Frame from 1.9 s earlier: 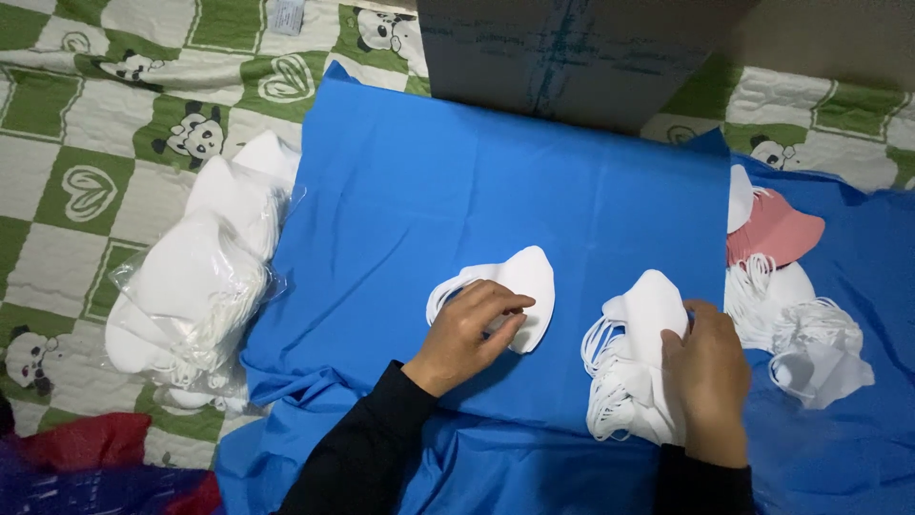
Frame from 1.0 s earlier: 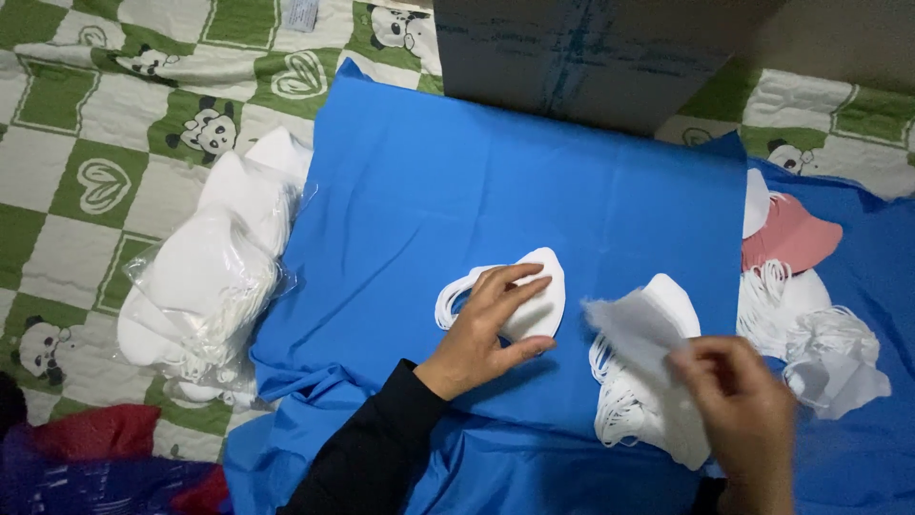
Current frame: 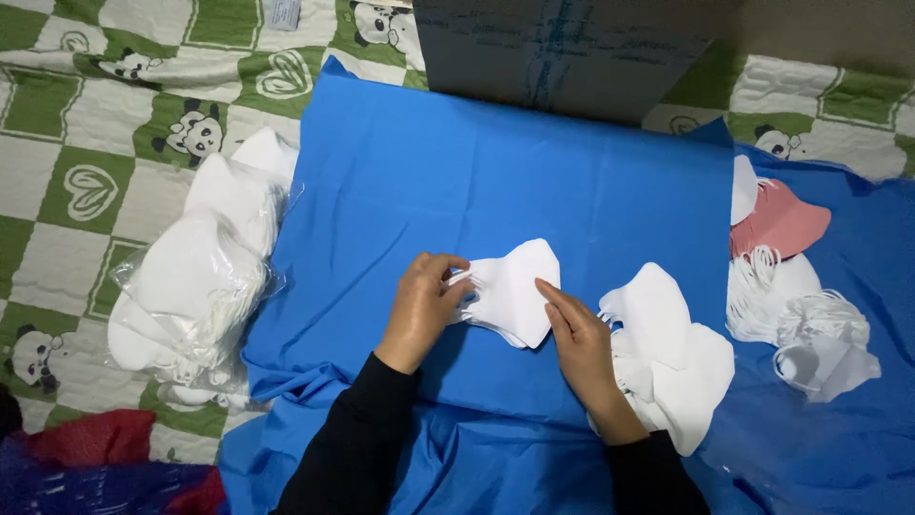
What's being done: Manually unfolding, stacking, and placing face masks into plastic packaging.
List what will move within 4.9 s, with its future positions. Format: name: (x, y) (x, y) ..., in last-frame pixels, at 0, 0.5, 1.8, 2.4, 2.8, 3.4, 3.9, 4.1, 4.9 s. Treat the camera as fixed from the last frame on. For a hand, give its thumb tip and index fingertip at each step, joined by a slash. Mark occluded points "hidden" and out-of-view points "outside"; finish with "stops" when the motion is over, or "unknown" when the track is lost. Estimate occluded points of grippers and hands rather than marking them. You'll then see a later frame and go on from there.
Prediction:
white face mask: (652, 309) (652, 309) (652, 309) (648, 313) (651, 317) (613, 349) (537, 317) (524, 305) (523, 291)
left hand: (474, 291)/(465, 269) (451, 287)/(461, 267) (490, 299)/(489, 292) (458, 283)/(457, 279) (453, 288)/(455, 269) (545, 359)/(535, 262) (507, 325)/(510, 303) (478, 289)/(470, 281) (480, 282)/(471, 268)
right hand: (548, 307)/(538, 281) (547, 310)/(530, 283) (660, 323)/(687, 299) (669, 321)/(686, 296) (685, 325)/(687, 302) (665, 364)/(673, 345) (578, 327)/(590, 277) (570, 317)/(573, 278) (565, 300)/(556, 278)

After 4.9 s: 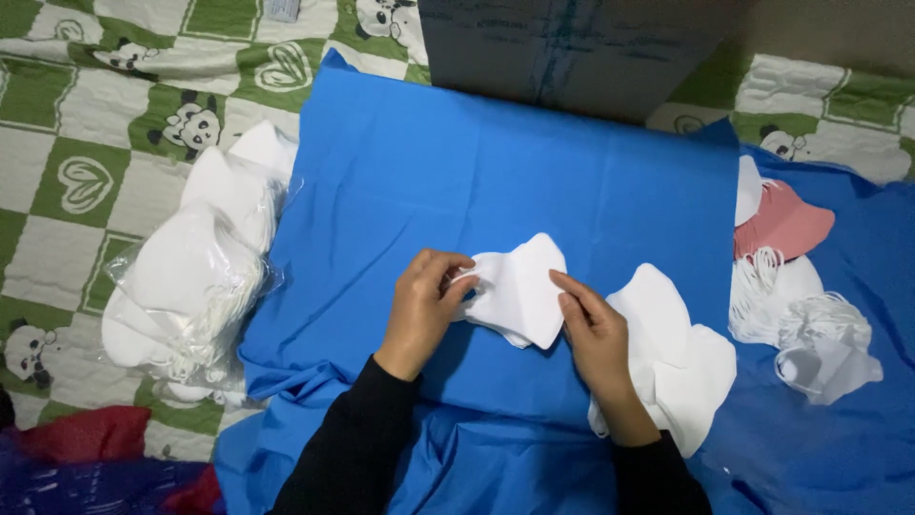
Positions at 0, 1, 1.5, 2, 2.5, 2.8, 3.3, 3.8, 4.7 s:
white face mask: (653, 309) (653, 309) (653, 309) (653, 309) (647, 313) (617, 347) (533, 304) (518, 295) (514, 293)
left hand: (478, 282)/(469, 268) (456, 286)/(465, 252) (471, 288)/(500, 265) (458, 292)/(484, 241) (521, 345)/(539, 336) (556, 374)/(556, 286) (474, 289)/(471, 276) (462, 292)/(460, 270) (448, 291)/(447, 272)
right hand: (564, 300)/(555, 278) (516, 317)/(549, 260) (500, 335)/(533, 278) (660, 324)/(683, 295) (672, 332)/(685, 316) (662, 357)/(664, 343) (577, 322)/(583, 282) (554, 309)/(539, 280) (551, 311)/(528, 282)

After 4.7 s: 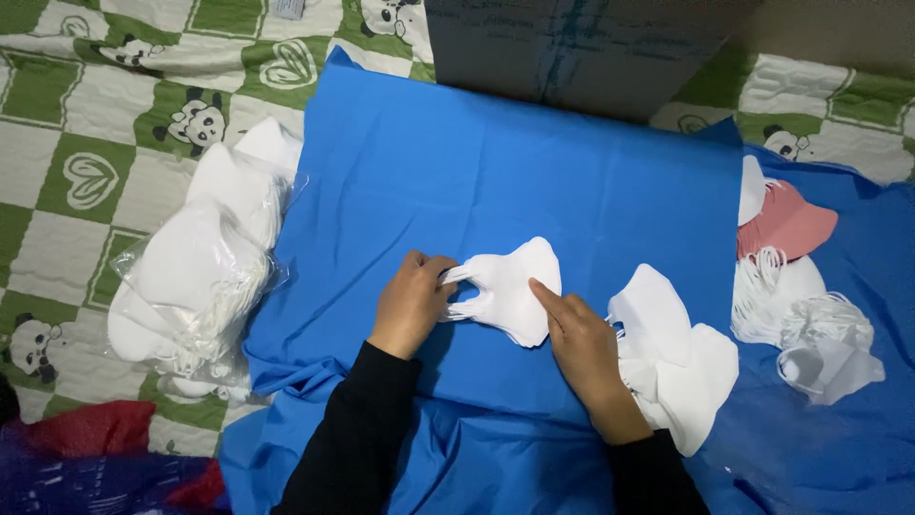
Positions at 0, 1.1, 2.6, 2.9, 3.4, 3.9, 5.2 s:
white face mask: (653, 312) (584, 337) (521, 290) (523, 290) hidden hidden hidden
stack of white face masks: (518, 295) (518, 295) (518, 295) (516, 296) (542, 320) (551, 334) (549, 332)
left hand: (451, 288)/(450, 269) (548, 344)/(542, 329) (491, 286)/(480, 252) (509, 282)/(498, 247) (525, 326)/(523, 299) (543, 337)/(550, 302) (539, 342)/(547, 304)
right hand: (554, 308)/(531, 280) (626, 356)/(627, 314) (552, 305)/(541, 275) (551, 306)/(543, 274) (549, 342)/(573, 285) (563, 355)/(578, 301) (553, 368)/(615, 308)

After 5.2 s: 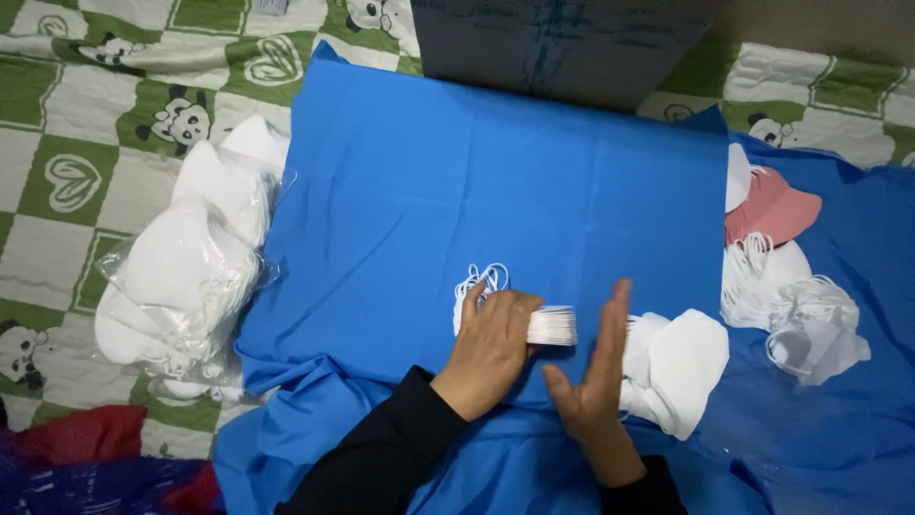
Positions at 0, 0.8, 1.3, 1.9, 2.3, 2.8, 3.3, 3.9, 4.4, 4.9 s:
clear plastic bag: hidden hidden hidden (771, 409) (771, 409) (771, 409) (771, 409) (771, 409) (772, 421) (791, 432)
left hand: (533, 337)/(540, 298) (532, 341)/(535, 283) (546, 336)/(536, 298) (520, 369)/(517, 292) (465, 326)/(469, 313) (491, 334)/(481, 272) (544, 365)/(502, 290) (553, 369)/(507, 290) (570, 359)/(540, 282) (551, 351)/(551, 294)
right hand: (548, 363)/(608, 301) (521, 368)/(553, 294) (516, 370)/(548, 298) (555, 352)/(559, 319) (556, 327)/(569, 302) (552, 326)/(579, 289) (548, 327)/(571, 288) (795, 417)/(852, 406) (805, 428)/(807, 429) (874, 422)/(901, 397)

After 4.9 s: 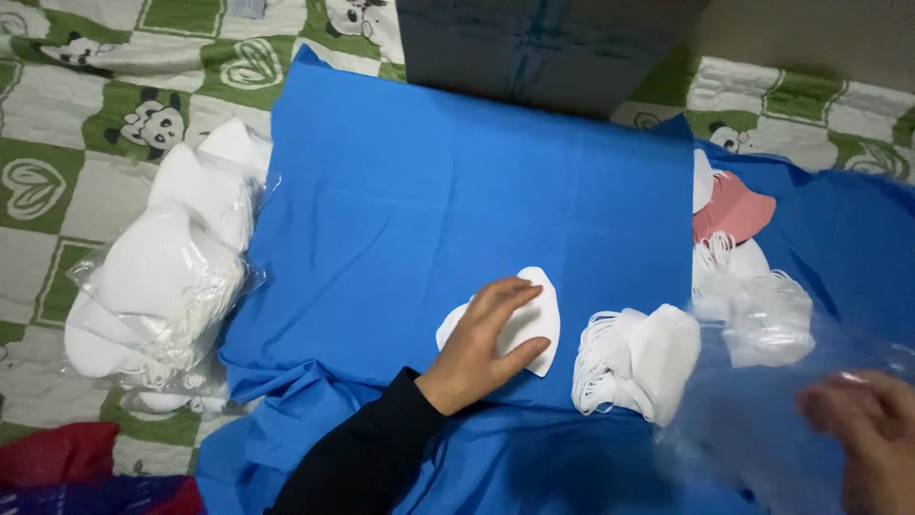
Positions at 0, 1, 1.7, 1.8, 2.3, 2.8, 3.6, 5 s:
stack of white face masks: (523, 320) (523, 320) (515, 329) (516, 329) (510, 332) (506, 320) (508, 321) (521, 276)
clear plastic bag: (765, 408) (488, 236) (489, 217) (490, 219) (506, 222) (531, 233) (522, 237) (519, 243)
left hand: (542, 345)/(540, 291) (442, 274)/(449, 263) (462, 266)/(472, 229) (463, 266)/(475, 232) (469, 257)/(485, 239) (485, 266)/(491, 259) (497, 303)/(482, 256) (473, 290)/(456, 233)
right hand: (829, 399)/(851, 375) (561, 325)/(584, 287) (528, 332)/(563, 294) (528, 330)/(562, 296) (518, 339)/(539, 311) (518, 318)/(522, 282) (519, 315)/(528, 276) (526, 282)/(497, 255)

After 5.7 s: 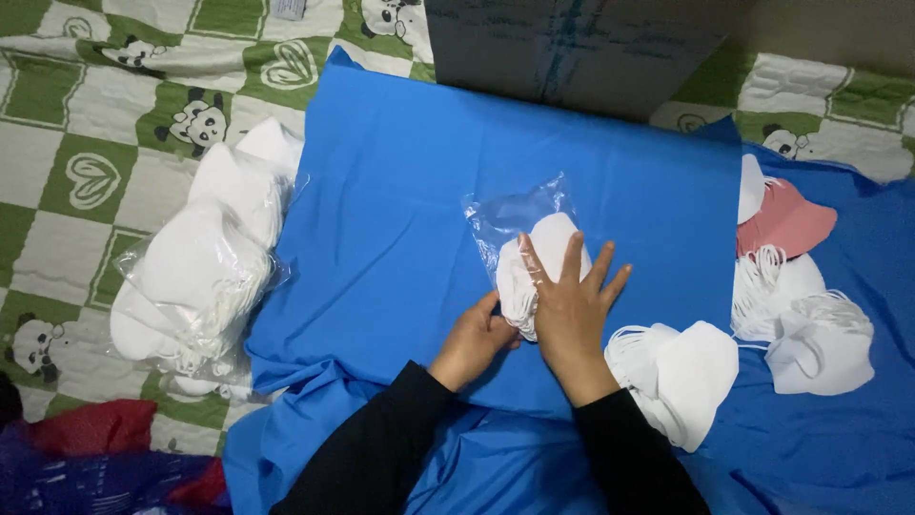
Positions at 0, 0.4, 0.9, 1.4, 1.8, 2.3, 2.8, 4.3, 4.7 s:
stack of white face masks: (546, 265) (542, 265) (534, 241) (531, 244) (535, 243) (534, 246) (533, 242) (534, 256) (540, 253)
left hand: (516, 327)/(508, 289) (519, 333)/(515, 296) (525, 341)/(529, 311) (521, 339)/(522, 308) (516, 336)/(522, 309) (503, 320)/(488, 277) (504, 299)/(504, 242) (494, 293)/(484, 291) (491, 293)/(481, 291)
right hand: (555, 285)/(521, 237) (545, 300)/(515, 247) (531, 264)/(519, 211) (524, 275)/(503, 235) (520, 278)/(508, 228) (518, 296)/(509, 260) (543, 314)/(512, 282) (563, 292)/(562, 297) (568, 291)/(569, 293)

